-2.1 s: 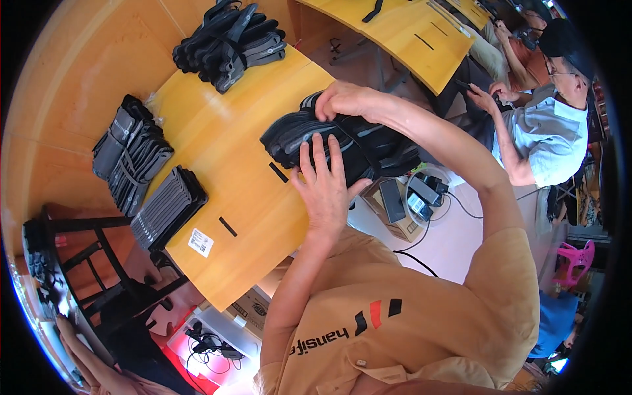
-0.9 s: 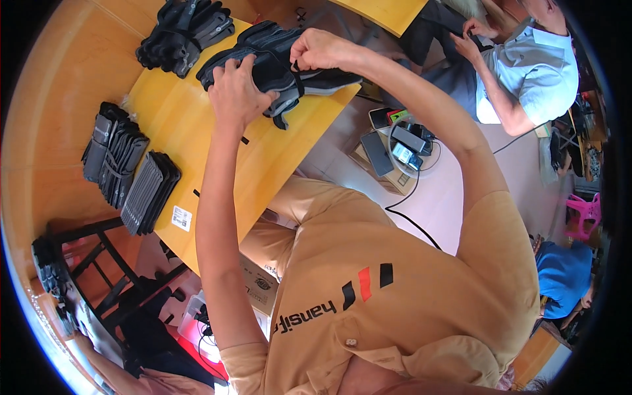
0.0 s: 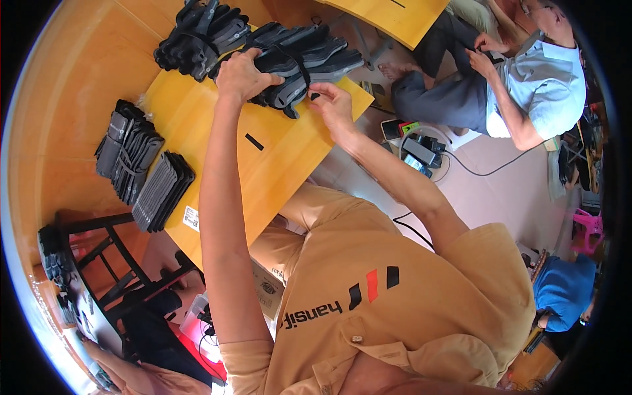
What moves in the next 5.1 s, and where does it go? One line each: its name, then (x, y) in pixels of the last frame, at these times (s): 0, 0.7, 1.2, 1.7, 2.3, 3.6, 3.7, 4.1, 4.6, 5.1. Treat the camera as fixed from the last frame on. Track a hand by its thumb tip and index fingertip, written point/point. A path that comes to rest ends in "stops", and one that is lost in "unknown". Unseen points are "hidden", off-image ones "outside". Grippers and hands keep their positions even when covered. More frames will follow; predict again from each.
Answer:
large bundle of black and grey straps: (291, 64) (300, 77) (307, 85) (292, 81) (286, 80) (309, 107) stops
long thin dark tie strip: (299, 65) (286, 50) (314, 77) (301, 71) (298, 62) (309, 89) (310, 90) (310, 93) (306, 99) (311, 103)
left hand: (278, 80)/(257, 52) (252, 81)/(263, 82) (256, 96)/(270, 97) (245, 100)/(262, 98) (242, 93)/(263, 90) (264, 113)/(270, 112) (264, 115)/(269, 113) (284, 136)/(274, 126) (282, 141)/(278, 138) (294, 145)/(292, 143)
right hand: (312, 96)/(310, 85) (324, 45)/(303, 26) (359, 59)/(343, 46) (383, 77)/(370, 63) (340, 93)/(334, 60) (334, 62)/(333, 77) stops

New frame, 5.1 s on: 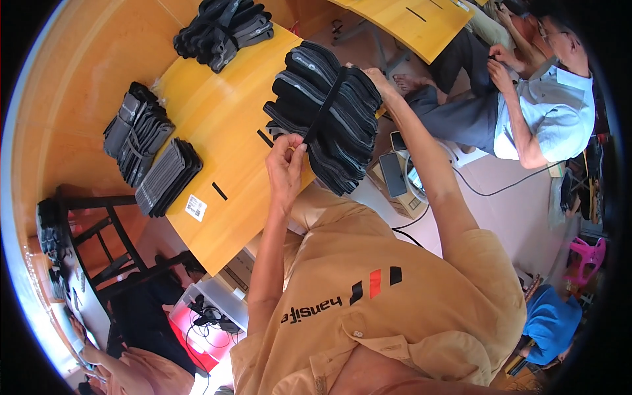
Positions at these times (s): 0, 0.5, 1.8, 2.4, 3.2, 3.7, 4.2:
large bundle of black and grey straps: (324, 114) (331, 117) (327, 111) (325, 108) (332, 112) (340, 99) (314, 73)
long thin dark tie strip: (324, 107) (331, 106) (322, 133) (328, 101) (348, 78) (393, 42) (339, 12)
left hand: (303, 146)/(302, 144) (305, 148)/(301, 148) (309, 138)/(308, 132) (313, 130)/(321, 121) (313, 132)/(310, 136) (302, 133)/(296, 139) (285, 86)/(300, 79)
right hand: (347, 66)/(348, 82) (345, 69)/(349, 85) (324, 128)/(318, 114) (333, 127)/(333, 120) (401, 20)/(393, 22) outside unknown

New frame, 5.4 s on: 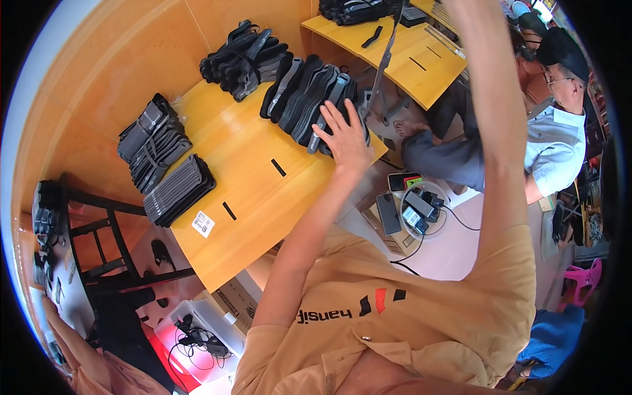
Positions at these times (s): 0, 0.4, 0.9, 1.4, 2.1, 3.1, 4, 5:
large bundle of black and grey straps: (311, 101) (290, 99) (295, 97) (302, 105) stops
long thin dark tie strip: (382, 67) (380, 132) (345, 132) (361, 179) stops
black padded strap: hidden hidden hidden hidden hidden (342, 164) (353, 210) (262, 259)
left hand: (361, 146)/(335, 105) (325, 143)/(308, 98) (329, 144)/(309, 99) (324, 148)/(311, 99) (421, 381)/(447, 373) (339, 135)/(324, 94) (340, 141)/(320, 89) (262, 244)/(261, 237)
right hand: outside (489, 140)/(482, 139) (353, 138)/(355, 128) (355, 152)/(359, 146) (375, 132)/(377, 117) (345, 171)/(339, 152) (359, 217)/(361, 209) (277, 227)/(268, 223)

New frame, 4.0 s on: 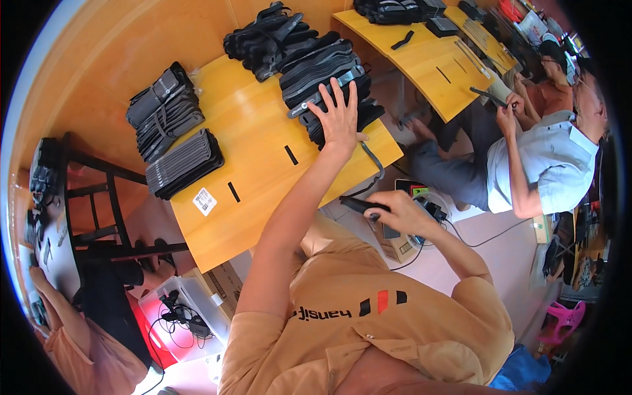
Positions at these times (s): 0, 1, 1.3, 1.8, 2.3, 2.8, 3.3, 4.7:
black padded strap: (363, 205) (264, 242) (280, 249) (278, 238) (278, 235) (270, 227) (266, 187) (416, 146)
left hand: (360, 137)/(350, 83) (270, 223)/(269, 217) (288, 226)/(288, 216) (273, 214)/(281, 213) (268, 209)/(277, 208) (260, 202)/(263, 195) (264, 161)/(255, 157) (337, 118)/(325, 86)
right hand: (368, 213)/(371, 205) (288, 209)/(280, 203) (281, 221)/(273, 209) (316, 190)/(307, 184) (384, 149)/(379, 139) (372, 152)/(369, 140) (373, 153)/(369, 144) (413, 139)/(410, 133)

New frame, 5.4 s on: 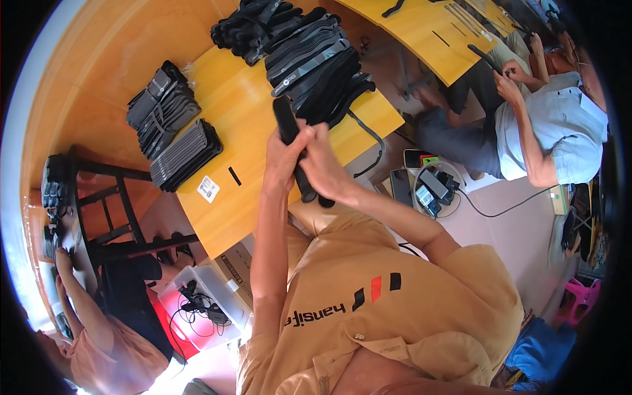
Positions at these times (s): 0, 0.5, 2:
black padded strap: (299, 155) (277, 166) (291, 167)
black padded strap: (293, 148) (264, 157) (267, 143)
left hand: (305, 127)/(301, 127) (287, 152)/(248, 145) (313, 89)/(310, 73)
right hand: (301, 150)/(296, 126) (360, 123)/(358, 114) (360, 114)/(358, 109)

